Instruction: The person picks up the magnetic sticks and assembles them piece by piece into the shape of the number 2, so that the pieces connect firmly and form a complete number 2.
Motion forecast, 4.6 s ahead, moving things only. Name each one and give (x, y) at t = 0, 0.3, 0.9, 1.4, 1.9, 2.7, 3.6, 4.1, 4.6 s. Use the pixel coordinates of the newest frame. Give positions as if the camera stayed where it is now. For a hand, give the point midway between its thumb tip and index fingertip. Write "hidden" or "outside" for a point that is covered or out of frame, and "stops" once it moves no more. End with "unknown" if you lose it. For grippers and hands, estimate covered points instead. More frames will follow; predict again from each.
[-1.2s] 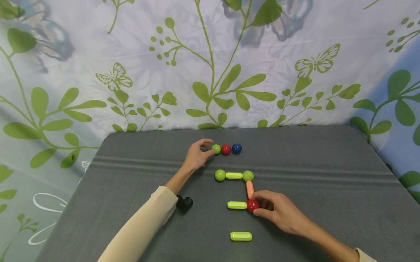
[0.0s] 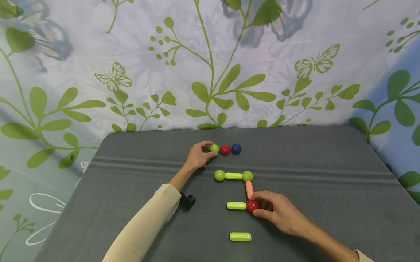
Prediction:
green magnetic ball: (215, 149) (214, 150) (214, 156) (216, 179) (217, 200) stops
left hand: (219, 149) (218, 150) (217, 157) (219, 180) (221, 201) (225, 203) stops

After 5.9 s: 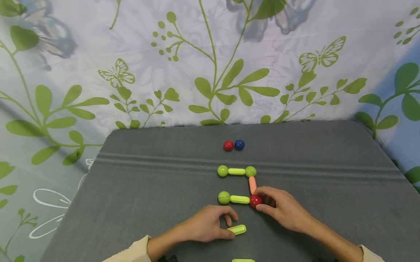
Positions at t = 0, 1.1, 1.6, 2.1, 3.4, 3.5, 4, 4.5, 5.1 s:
lime green magnetic stick: (236, 230) (217, 209) (223, 214) stops
left hand: (240, 231) (221, 206) (230, 211) (232, 212) (231, 215) (231, 215) (232, 195) (232, 145) (233, 145)

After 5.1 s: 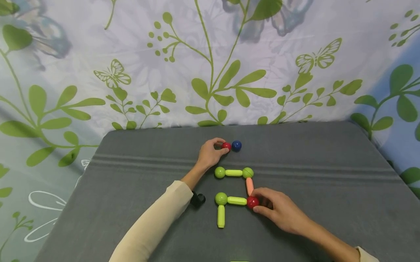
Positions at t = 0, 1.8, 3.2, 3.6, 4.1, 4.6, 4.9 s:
red magnetic ball: (226, 147) (217, 174) (220, 237) stops
left hand: (230, 146) (220, 175) (228, 236) stops

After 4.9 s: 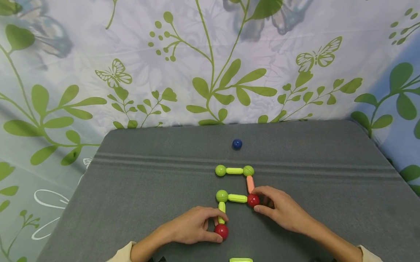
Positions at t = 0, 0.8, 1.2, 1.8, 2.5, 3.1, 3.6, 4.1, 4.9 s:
lime green magnetic stick: (241, 260) (241, 260) (241, 259) (244, 243) (241, 231) stops
right hand: (255, 202) (246, 254) (245, 257) (248, 243) (246, 229) (244, 230) (244, 229) (251, 193) (245, 144)

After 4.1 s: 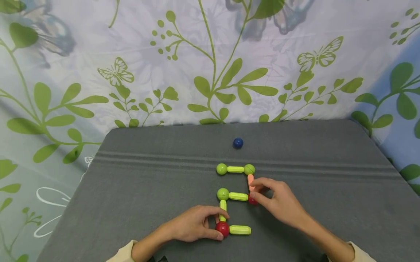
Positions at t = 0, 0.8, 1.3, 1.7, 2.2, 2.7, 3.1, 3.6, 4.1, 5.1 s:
blue magnetic ball: (238, 143) (238, 143) (238, 143) (238, 143) (238, 144) (239, 150) (252, 161) (256, 195) (259, 223) (258, 228)
right hand: (252, 191) (246, 143) (241, 142) (241, 143) (243, 143) (244, 151) (255, 164) (259, 198) (261, 224) (259, 232)

